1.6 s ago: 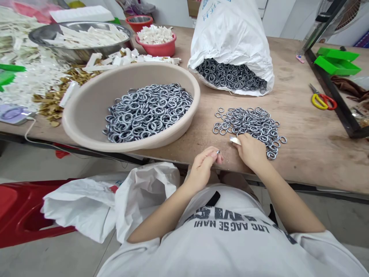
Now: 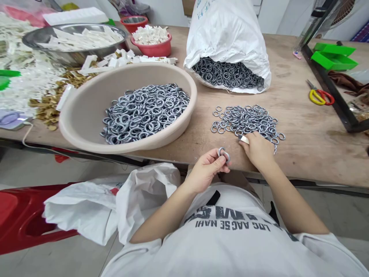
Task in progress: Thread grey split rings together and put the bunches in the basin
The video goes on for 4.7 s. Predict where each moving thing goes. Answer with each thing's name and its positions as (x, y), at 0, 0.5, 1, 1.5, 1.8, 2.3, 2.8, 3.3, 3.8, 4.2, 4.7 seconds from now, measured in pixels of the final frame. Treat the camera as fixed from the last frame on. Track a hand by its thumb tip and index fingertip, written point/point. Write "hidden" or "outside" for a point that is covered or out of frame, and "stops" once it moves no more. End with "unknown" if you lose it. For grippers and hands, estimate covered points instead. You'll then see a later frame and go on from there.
small white-handled knife: (244, 139) (240, 146) (233, 154) (226, 161) (225, 161) (238, 134) (233, 141) (227, 153) (224, 151) (219, 131) (233, 146)
bunch of grey rings: (224, 155) (228, 156) (227, 154) (221, 156) (222, 155) (217, 155) (224, 159) (220, 155) (217, 157) (206, 155) (224, 160)
left hand: (226, 157)/(226, 160) (227, 147)/(232, 154) (226, 148)/(227, 160) (221, 145)/(222, 159) (221, 145)/(221, 159) (218, 149)/(221, 158) (224, 145)/(228, 157) (219, 145)/(220, 161) (215, 147)/(217, 163) (204, 145)/(211, 152) (223, 148)/(230, 163)
right hand: (241, 141)/(246, 139) (233, 148)/(232, 153) (225, 159)/(226, 152) (224, 164)/(229, 165) (221, 165)/(230, 169) (236, 137)/(240, 134) unknown

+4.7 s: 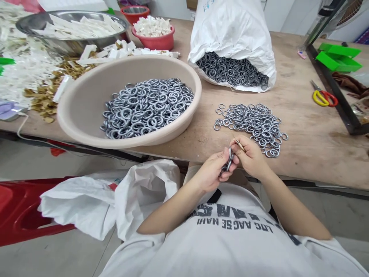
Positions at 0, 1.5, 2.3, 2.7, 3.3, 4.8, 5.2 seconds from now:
small white-handled knife: (239, 145) (218, 125) (239, 154) (227, 157) (224, 119) (232, 157) (224, 121)
bunch of grey rings: (229, 158) (200, 158) (229, 153) (222, 152) (216, 155) (226, 153) (215, 153)
left hand: (229, 146)/(235, 161) (202, 142)/(206, 149) (229, 147)/(228, 158) (223, 142)/(221, 156) (218, 147)/(221, 156) (226, 143)/(224, 159) (215, 142)/(219, 153)
right hand: (232, 144)/(231, 151) (218, 128)/(220, 130) (228, 158)/(230, 153) (224, 161)/(231, 163) (220, 125)/(224, 119) (228, 160)/(239, 166) (221, 126)/(225, 121)

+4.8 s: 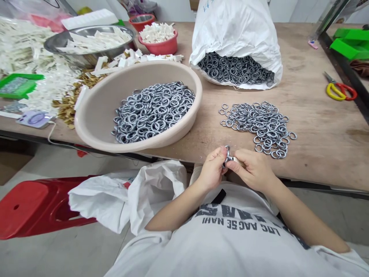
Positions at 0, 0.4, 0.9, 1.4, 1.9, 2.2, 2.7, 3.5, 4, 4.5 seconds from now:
small white-handled knife: (232, 159) (226, 122) (234, 121) (243, 141) (236, 157) (241, 139) (225, 124) (243, 141) (233, 154) (236, 141)
bunch of grey rings: (227, 155) (215, 155) (211, 152) (227, 156) (227, 156) (232, 169) (206, 156) (228, 154) (227, 157) (225, 162)
left hand: (226, 146)/(225, 161) (214, 145)/(220, 156) (216, 143)/(218, 145) (229, 148)/(230, 158) (229, 148)/(229, 157) (232, 161)/(231, 173) (208, 149)/(211, 151) (234, 147)/(232, 154) (232, 146)/(229, 154) (230, 153)/(228, 162)
right hand: (228, 162)/(241, 168) (223, 127)/(227, 122) (223, 126)/(227, 127) (233, 143)/(235, 147) (230, 164)/(244, 169) (236, 144)/(241, 152) (226, 126)/(229, 123) (233, 146)/(233, 143) (230, 159)/(238, 162) (235, 145)/(241, 152)

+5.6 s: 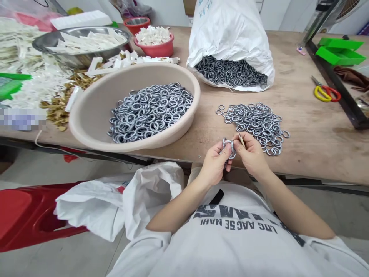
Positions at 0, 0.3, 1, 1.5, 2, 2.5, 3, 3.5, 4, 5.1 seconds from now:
small white-handled knife: (242, 141) (246, 144) (236, 154) (216, 123) (161, 87) (158, 88) (276, 101) (256, 106) (233, 141) (238, 145)
bunch of grey rings: (229, 149) (229, 152) (225, 154) (200, 118) (137, 97) hidden hidden hidden hidden hidden
bunch of grey rings: hidden hidden hidden hidden hidden hidden hidden (216, 134) (215, 144) (226, 148)
left hand: (233, 144)/(234, 149) (233, 146)/(234, 153) (230, 148)/(229, 158) (208, 119)/(206, 125) (144, 98)/(133, 111) (139, 98)/(135, 94) (228, 114)/(228, 107) (216, 139)/(218, 136) (218, 150)/(218, 143) (227, 148)/(223, 144)
right hand: (233, 141)/(233, 142) (235, 146)/(232, 142) (233, 154)/(239, 161) (194, 126)/(197, 113) (150, 90)/(154, 90) (144, 89)/(158, 98) (272, 102)/(267, 103) (256, 108)/(254, 109) (227, 142)/(223, 141) (229, 145)/(228, 150)

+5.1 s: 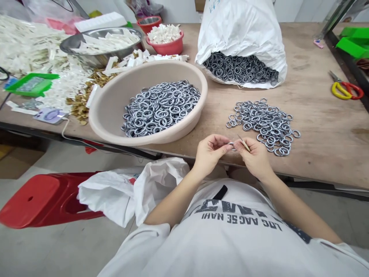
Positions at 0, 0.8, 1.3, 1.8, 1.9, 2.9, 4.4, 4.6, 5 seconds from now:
small white-handled knife: (244, 143) (235, 153) (231, 138) (234, 140) (240, 145) (224, 159) (233, 158) (234, 158) (239, 125)
bunch of grey rings: (232, 146) (230, 148) (219, 152) (220, 148) (226, 149) (220, 156) (229, 153) (230, 154) (228, 165)
left hand: (232, 146)/(229, 142) (231, 138)/(229, 151) (219, 145)/(220, 157) (214, 141)/(222, 147) (222, 144)/(228, 154) (218, 149)/(218, 163) (227, 148)/(227, 160) (227, 148)/(228, 160) (227, 158)/(224, 172)
right hand: (235, 143)/(233, 148) (232, 158)/(237, 159) (227, 139)/(230, 138) (226, 141)/(227, 148) (230, 145)/(231, 150) (224, 160)/(230, 165) (232, 161)/(236, 164) (232, 163)/(239, 169) (233, 126)/(239, 129)

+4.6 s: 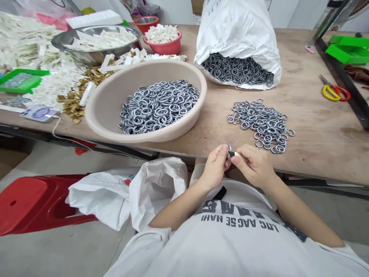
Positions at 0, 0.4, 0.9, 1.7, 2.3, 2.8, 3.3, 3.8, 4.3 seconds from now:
small white-handled knife: (234, 154) (237, 123) (240, 128) (250, 138) (245, 130) (251, 130) (241, 147) (237, 155) (244, 129)
bunch of grey rings: (229, 150) (227, 161) (215, 155) (236, 149) (239, 163) (226, 153) (234, 157) (230, 154) (227, 157)
left hand: (227, 145)/(228, 156) (227, 153)/(224, 168) (218, 138)/(218, 151) (237, 143)/(235, 157) (238, 152)/(235, 168) (226, 140)/(232, 145) (237, 145)/(236, 157) (232, 142)/(230, 155) (231, 146)/(229, 162)
right hand: (232, 159)/(238, 165) (232, 125)/(237, 127) (233, 131)/(237, 137) (243, 143)/(243, 145) (241, 131)/(245, 137) (241, 131)/(240, 138) (235, 151)/(234, 147) (234, 160)/(241, 161) (238, 131)/(241, 132)

